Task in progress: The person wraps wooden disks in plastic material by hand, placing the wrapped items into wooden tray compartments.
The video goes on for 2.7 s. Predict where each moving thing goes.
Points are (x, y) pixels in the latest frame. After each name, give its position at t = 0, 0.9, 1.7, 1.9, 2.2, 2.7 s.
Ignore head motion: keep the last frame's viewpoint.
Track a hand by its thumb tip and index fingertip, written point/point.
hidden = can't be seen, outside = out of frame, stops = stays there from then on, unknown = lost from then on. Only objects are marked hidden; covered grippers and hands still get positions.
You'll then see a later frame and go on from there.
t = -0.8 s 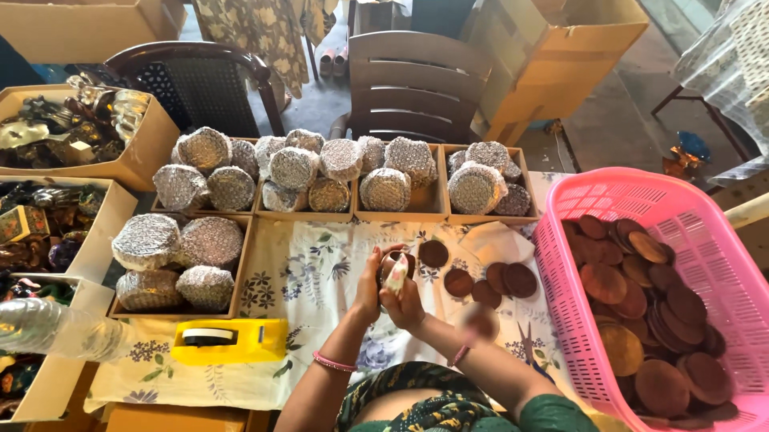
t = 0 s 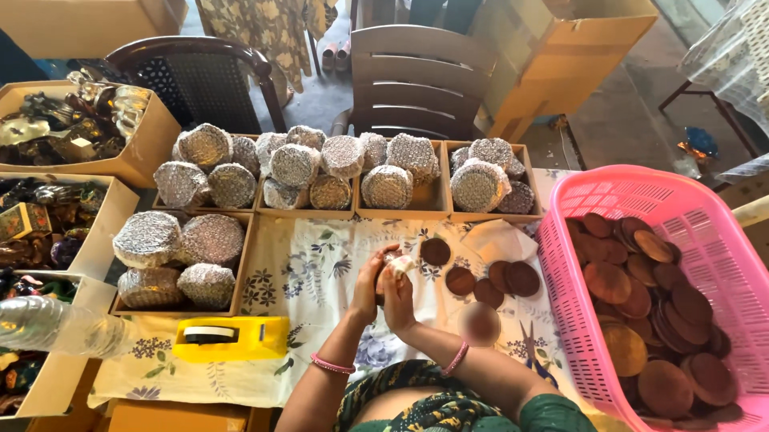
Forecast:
dark round wooden coaster holder: (387, 276) (356, 285) (361, 283) (362, 280) (365, 292) (389, 288)
small white cloth: (401, 265) (399, 279) (418, 260) (412, 253) (381, 272) (392, 264)
left hand: (377, 257)/(396, 247) (340, 266)/(359, 264) (359, 271)/(361, 265) (346, 269)/(357, 264) (360, 281)/(370, 274) (373, 290)/(381, 269)
right hand: (389, 271)/(383, 280) (406, 292)/(407, 276) (423, 283)/(425, 255) (409, 286)/(415, 244) (398, 280)/(393, 274) (402, 281)/(398, 264)

